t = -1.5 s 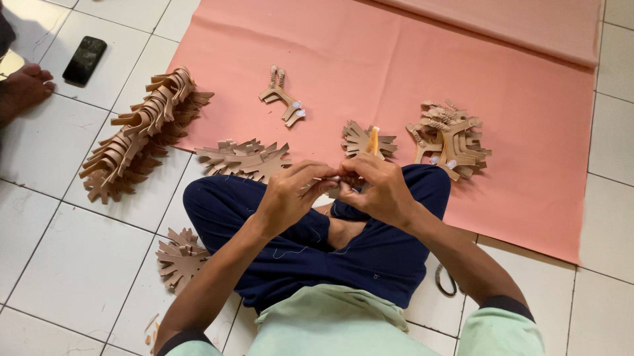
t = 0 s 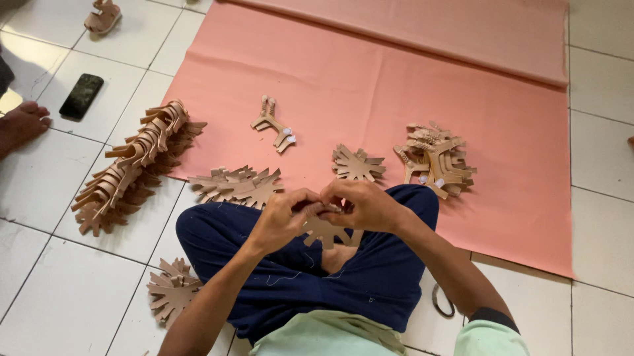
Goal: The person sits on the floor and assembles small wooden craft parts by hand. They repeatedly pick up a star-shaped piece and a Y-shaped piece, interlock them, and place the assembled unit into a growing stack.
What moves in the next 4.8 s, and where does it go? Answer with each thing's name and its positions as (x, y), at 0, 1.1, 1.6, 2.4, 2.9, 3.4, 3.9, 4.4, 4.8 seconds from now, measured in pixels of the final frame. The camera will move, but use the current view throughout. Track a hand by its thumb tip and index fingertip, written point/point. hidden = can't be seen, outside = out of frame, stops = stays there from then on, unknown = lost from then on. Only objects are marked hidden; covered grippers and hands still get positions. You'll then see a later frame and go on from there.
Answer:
tan star-shaped cutout: (326, 228) (334, 240) (329, 227) (323, 247) (323, 253) (321, 261) (330, 257) (326, 250) (325, 250)
tan Y-shaped strap piece: (355, 231) (360, 239) (359, 237) (354, 253) (351, 262) (347, 269) (356, 260) (351, 257) (353, 253)
left hand: (321, 207)/(324, 204) (317, 206)/(319, 203) (323, 198)/(327, 195) (314, 217)/(315, 214) (314, 220)/(315, 218) (317, 226)/(318, 225) (322, 224)/(323, 223) (318, 217)/(320, 217) (311, 214)/(311, 215)
right hand: (327, 219)/(325, 201) (329, 214)/(327, 197) (322, 209)/(328, 190) (319, 229)/(319, 212) (320, 231)/(320, 218) (323, 237)/(324, 226) (325, 235)/(330, 223) (321, 227)/(325, 219) (317, 222)/(320, 215)

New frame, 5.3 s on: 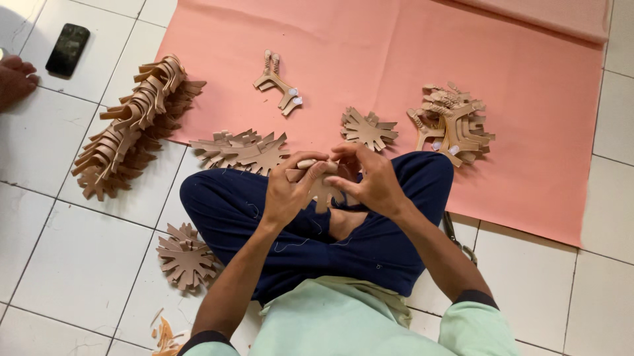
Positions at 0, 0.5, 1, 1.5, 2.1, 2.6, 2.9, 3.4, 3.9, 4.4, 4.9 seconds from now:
tan star-shaped cutout: (323, 190) (332, 192) (331, 197) (325, 215) (317, 198) (314, 198) (332, 193) (333, 197) (341, 174) (298, 140) (288, 121)
tan Y-shaped strap piece: (315, 165) (393, 126) (330, 163) (318, 181) (290, 155) (306, 155) (312, 161) (315, 160) (314, 150) (306, 175) (308, 142)
left hand: (321, 168)/(324, 158) (326, 161)/(329, 146) (322, 169)/(322, 156) (334, 186)/(338, 172) (291, 151)/(279, 129) (312, 163)/(303, 135) outside/(399, 341) (403, 352)/(449, 350) (305, 134)/(309, 126) (290, 157)/(313, 150) (307, 160)/(304, 139)
right hand: (330, 179)/(336, 152) (342, 166)/(338, 151) (337, 173)/(331, 158) (332, 182)/(327, 179) (325, 163)/(324, 154) (322, 166)/(321, 155) (332, 162)/(330, 156) (337, 160)/(334, 154) (342, 147)/(332, 145) (335, 175)/(323, 169) (322, 139)/(327, 115)

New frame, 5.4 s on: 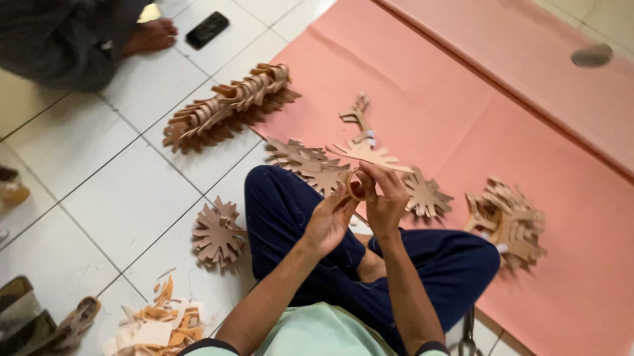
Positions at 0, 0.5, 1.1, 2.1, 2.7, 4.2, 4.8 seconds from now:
tan star-shaped cutout: (367, 155) (124, 138) (172, 137) (173, 130) hidden hidden hidden
tan Y-shaped strap piece: (354, 185) (144, 138) (185, 123) (188, 121) hidden hidden hidden
tan Y-shaped strap piece: (361, 119) (361, 119) (361, 119) (361, 119) (370, 124) (448, 298) (443, 282)
tan star-shaped cutout: (425, 195) (425, 195) (425, 195) (425, 195) (425, 195) (431, 203) (337, 182)
left hand: (337, 184)/(348, 177) (150, 130)/(154, 131) (187, 123)/(182, 126) (293, 114)/(287, 107) (361, 141)/(357, 138) (432, 201)/(439, 182) (342, 175)/(339, 157)
right hand: (361, 172)/(364, 163) (341, 190)/(342, 179) (345, 206)/(346, 195) (365, 207)/(368, 196) (404, 210)/(411, 201) (440, 284)/(438, 277) (439, 266)/(431, 259)

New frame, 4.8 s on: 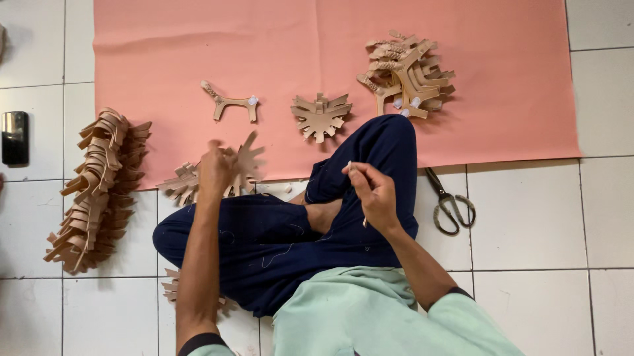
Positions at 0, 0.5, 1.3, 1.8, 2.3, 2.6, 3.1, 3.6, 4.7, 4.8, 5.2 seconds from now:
tan Y-shaped strap piece: (357, 188) (411, 201) (311, 182) (293, 184) (330, 188) (318, 187) (291, 160) (312, 169) (311, 192) stops
tan star-shaped cutout: (241, 163) (227, 168) stops
tan star-shaped cutout: (320, 117) (323, 112) (232, 238) (250, 242) (260, 226) (266, 222) (262, 211) (241, 218) (243, 220) (250, 215) (244, 215)
left hand: (238, 155)/(223, 142) (324, 118)/(320, 94) (262, 174)/(261, 164) (280, 185)/(275, 175) (285, 179)/(288, 172) (287, 170)/(294, 167) (285, 165)/(283, 152) (278, 171)/(270, 155) stops
right hand: (353, 172)/(345, 170) (424, 171)/(413, 171) (286, 157)/(280, 162) (299, 177)/(302, 171) (301, 171)/(306, 170) (301, 169)/(301, 164) (297, 168)/(295, 148) (290, 170)/(286, 154) (292, 172)/(288, 161) (294, 165)/(292, 155) (287, 168)/(285, 158)

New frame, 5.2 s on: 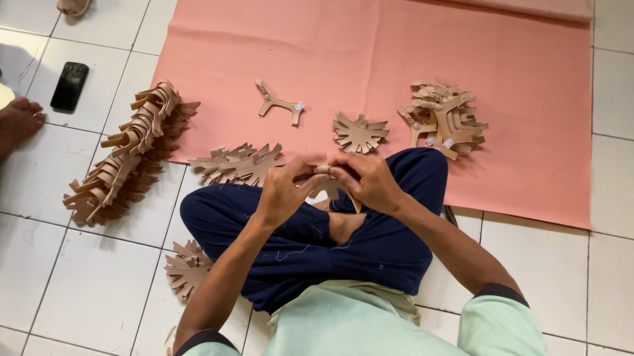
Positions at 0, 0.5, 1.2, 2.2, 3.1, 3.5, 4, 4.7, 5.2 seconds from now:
tan Y-shaped strap piece: (351, 194) (360, 183) (349, 217) (356, 208) (354, 209) (356, 216) (330, 163) (320, 155) (324, 159)
tan star-shaped cutout: (327, 187) (335, 179) (332, 207) (339, 209) (335, 212) (332, 220) (329, 181) (324, 178) (328, 184)
left hand: (323, 177)/(320, 160) (321, 165)/(324, 154) (319, 183)/(313, 179) (323, 185)/(319, 182) (321, 193)/(319, 183) (313, 190)/(311, 185) (316, 157)/(309, 136) (318, 158)/(313, 139) (304, 159)/(310, 135)
right hand: (332, 172)/(332, 162) (339, 161)/(339, 152) (331, 184)/(330, 178) (328, 187)/(328, 181) (326, 194)/(326, 186) (334, 199)/(337, 195) (329, 164)/(329, 150) (331, 157)/(333, 145) (336, 159)/(331, 155)

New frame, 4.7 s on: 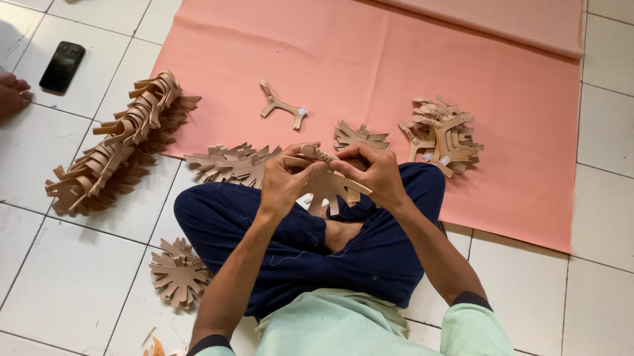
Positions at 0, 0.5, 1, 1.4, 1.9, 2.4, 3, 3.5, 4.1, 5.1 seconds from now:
tan Y-shaped strap piece: (325, 162) (329, 167) (308, 156) (308, 167) (311, 171) (292, 176) (28, 217) (77, 183) stops
tan Y-shaped strap piece: (283, 106) (283, 106) (283, 106) (283, 106) (283, 106) (283, 106) (283, 106) (283, 106) (283, 106) (302, 139)
tan star-shaped cutout: (328, 186) (331, 192) (346, 190) (328, 198) (329, 203) (284, 146) (2, 233) (62, 192) (65, 202) (65, 202)
left hand: (323, 166)/(318, 146) (310, 165)/(316, 141) (282, 156)/(300, 146) (313, 173)/(303, 147) (313, 178)/(302, 156) (312, 191)/(305, 180) (44, 203)/(53, 204) (83, 175)/(83, 176) (138, 149)/(136, 147) (304, 155)/(300, 148)
right hand: (336, 166)/(338, 153) (339, 168)/(334, 163) (349, 157)/(345, 154) (330, 172)/(332, 167) (325, 176)/(328, 170) (312, 164)/(307, 148) (265, 169)/(258, 166) (269, 171)/(264, 171) (311, 152)/(306, 151) (315, 146)/(323, 126)

